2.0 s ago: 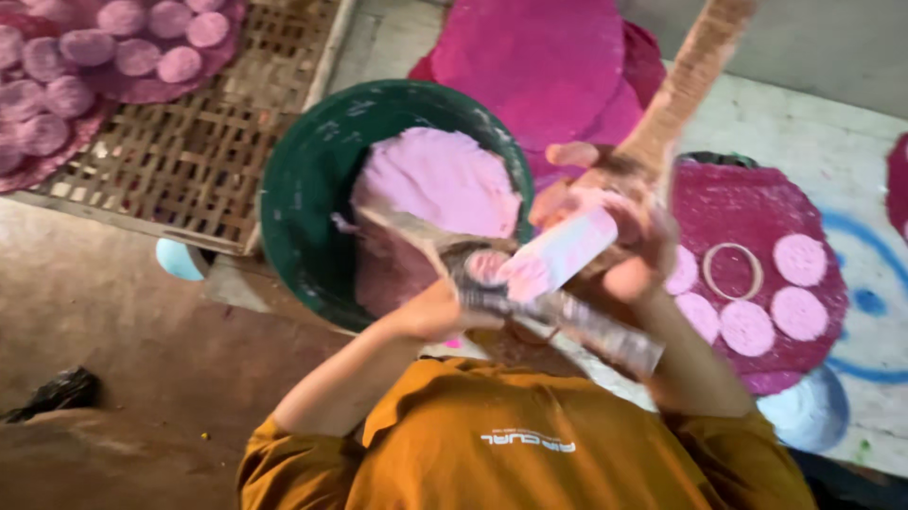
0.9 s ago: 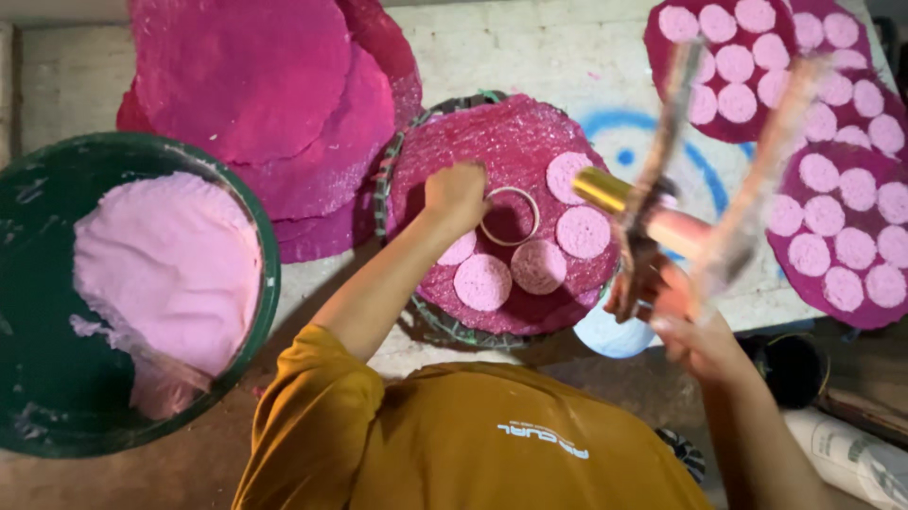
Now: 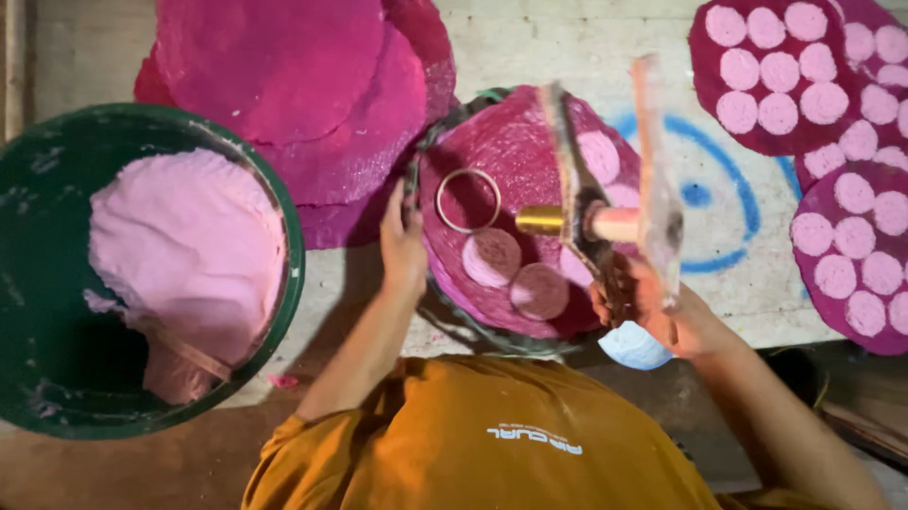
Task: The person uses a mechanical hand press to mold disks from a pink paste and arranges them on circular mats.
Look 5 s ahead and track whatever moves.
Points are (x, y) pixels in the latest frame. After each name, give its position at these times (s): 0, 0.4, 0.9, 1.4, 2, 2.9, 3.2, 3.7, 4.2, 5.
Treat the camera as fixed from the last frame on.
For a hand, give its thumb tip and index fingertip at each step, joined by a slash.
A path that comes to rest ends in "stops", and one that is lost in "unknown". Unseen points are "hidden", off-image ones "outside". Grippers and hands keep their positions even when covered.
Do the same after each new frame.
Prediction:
wooden hand press with brass nozzle: (603, 222) (510, 258) (521, 195) (509, 197) (486, 204) (554, 180) (686, 196) (776, 261) (605, 221) (578, 179)
pale ring mold: (468, 200) (468, 200) (468, 200) (468, 200) (468, 200) (468, 200) (492, 226) (555, 193) (547, 216) (547, 216)
round turntable topped with magenta mat: (525, 220) (546, 205) stops
left hand: (419, 216)/(401, 185) (364, 177)/(439, 116) (379, 131)/(409, 109) (385, 130)/(409, 125) (366, 112)/(396, 117) (458, 209)/(458, 143) (483, 266)/(481, 182) (540, 233)/(559, 148) (491, 78)/(548, 110) (473, 95)/(494, 116)
right hand: (666, 298)/(596, 273) (613, 260)/(542, 306) (612, 196)/(605, 254) (572, 202)/(597, 267) (554, 211)/(562, 269) (645, 248)/(583, 250) (762, 283)/(662, 241) (824, 355)/(729, 284) (669, 229)/(636, 273) (627, 198)/(635, 210)

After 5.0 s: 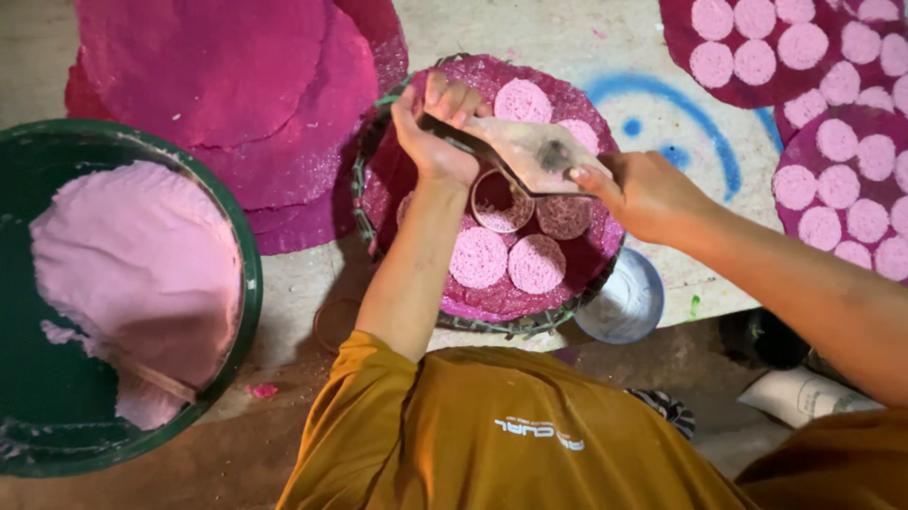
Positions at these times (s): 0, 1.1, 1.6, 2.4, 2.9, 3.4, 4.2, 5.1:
wooden hand press with brass nozzle: (528, 159) (543, 140) (606, 117) (697, 213) (693, 219) (578, 225) outside (13, 396)
pale ring mold: (502, 200) (502, 200) (511, 197) (513, 192) (516, 193) (484, 147) stops
wooden spatula: (149, 374) (149, 374) (149, 374) (149, 374) (149, 374) (149, 374) (149, 374) (176, 295)
left hand: (410, 85)/(433, 103) (431, 63)/(477, 81) (484, 186)/(519, 152) (483, 230)/(504, 197) (517, 232)/(504, 143) (556, 260)/(580, 193) (317, 496)/(331, 464) (58, 379)/(18, 390)
right hand: (578, 172)/(592, 183) (599, 159)/(596, 160) (658, 153)/(636, 184) (727, 264)/(658, 257) (719, 271)/(652, 263) (619, 303)/(619, 261) outside (234, 311)/(225, 299)

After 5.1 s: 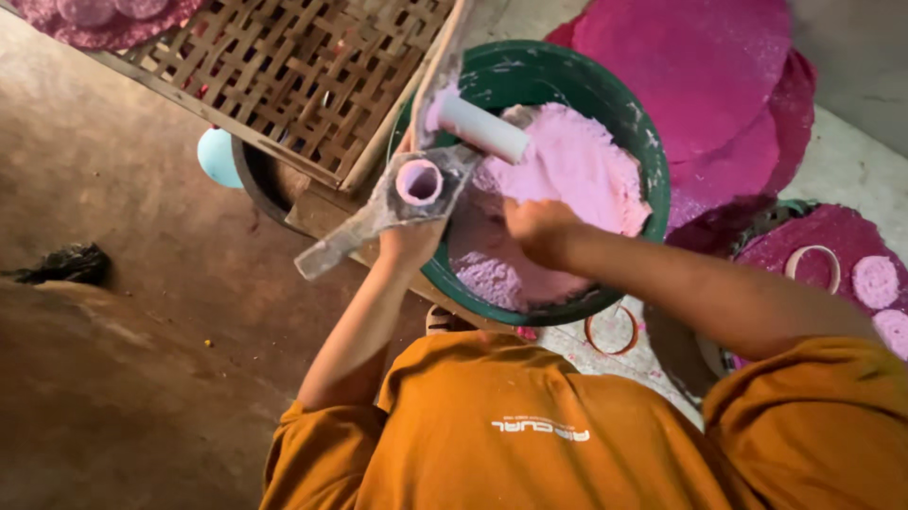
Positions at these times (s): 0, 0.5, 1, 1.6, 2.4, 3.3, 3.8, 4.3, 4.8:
wooden hand press with brass nozzle: (426, 170) (422, 180) (419, 181) (494, 199) (520, 216) (514, 221) (470, 185) (469, 167) (412, 114)
wooden spatula: (514, 191) (553, 150) (585, 229) (629, 250) (702, 264) (766, 292) (642, 220) (591, 220) (539, 266)
left hand: (457, 185)/(435, 170) (453, 187)/(431, 157) (455, 189)/(431, 164) (503, 212)/(494, 135) (547, 254)/(525, 181) (526, 263)/(512, 165) (510, 191)/(471, 133) (500, 192)/(472, 141) (441, 160)/(436, 138)
right hand: (515, 232)/(515, 218) (500, 160)/(494, 154) (520, 241)/(512, 226) (664, 258)/(631, 240) (604, 271)/(603, 257) (673, 291)/(662, 272) (660, 252)/(651, 207) (595, 250)/(582, 209) (570, 297)/(545, 252)

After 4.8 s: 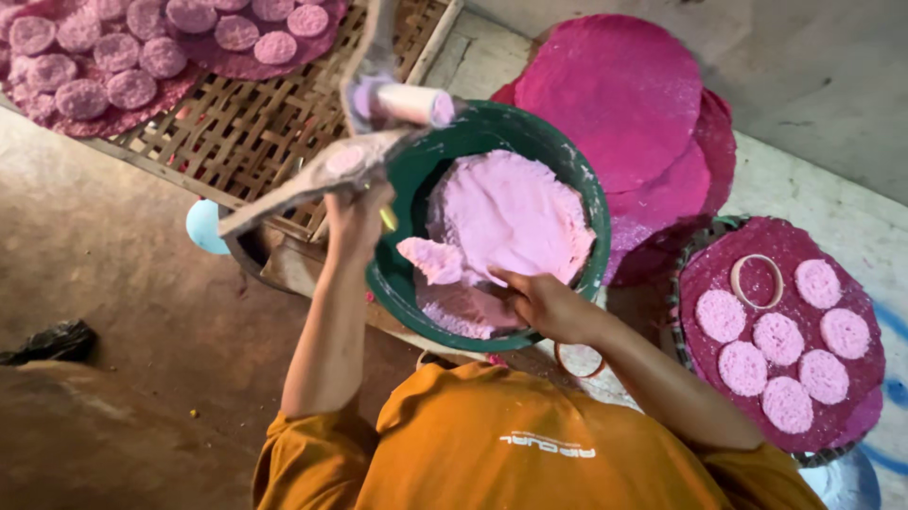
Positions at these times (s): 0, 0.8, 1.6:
wooden hand press with brass nozzle: (357, 149) (589, 368) (839, 396)
round turntable topped with magenta mat: (776, 337) (776, 337) (671, 308)
wooden spatula: (482, 276) (500, 269) (500, 269)
left hand: (388, 188)/(381, 169) (593, 393)/(597, 359) (595, 225)/(602, 207)
right hand: (519, 305)/(492, 266) (639, 401)/(667, 358) (806, 473)/(775, 420)

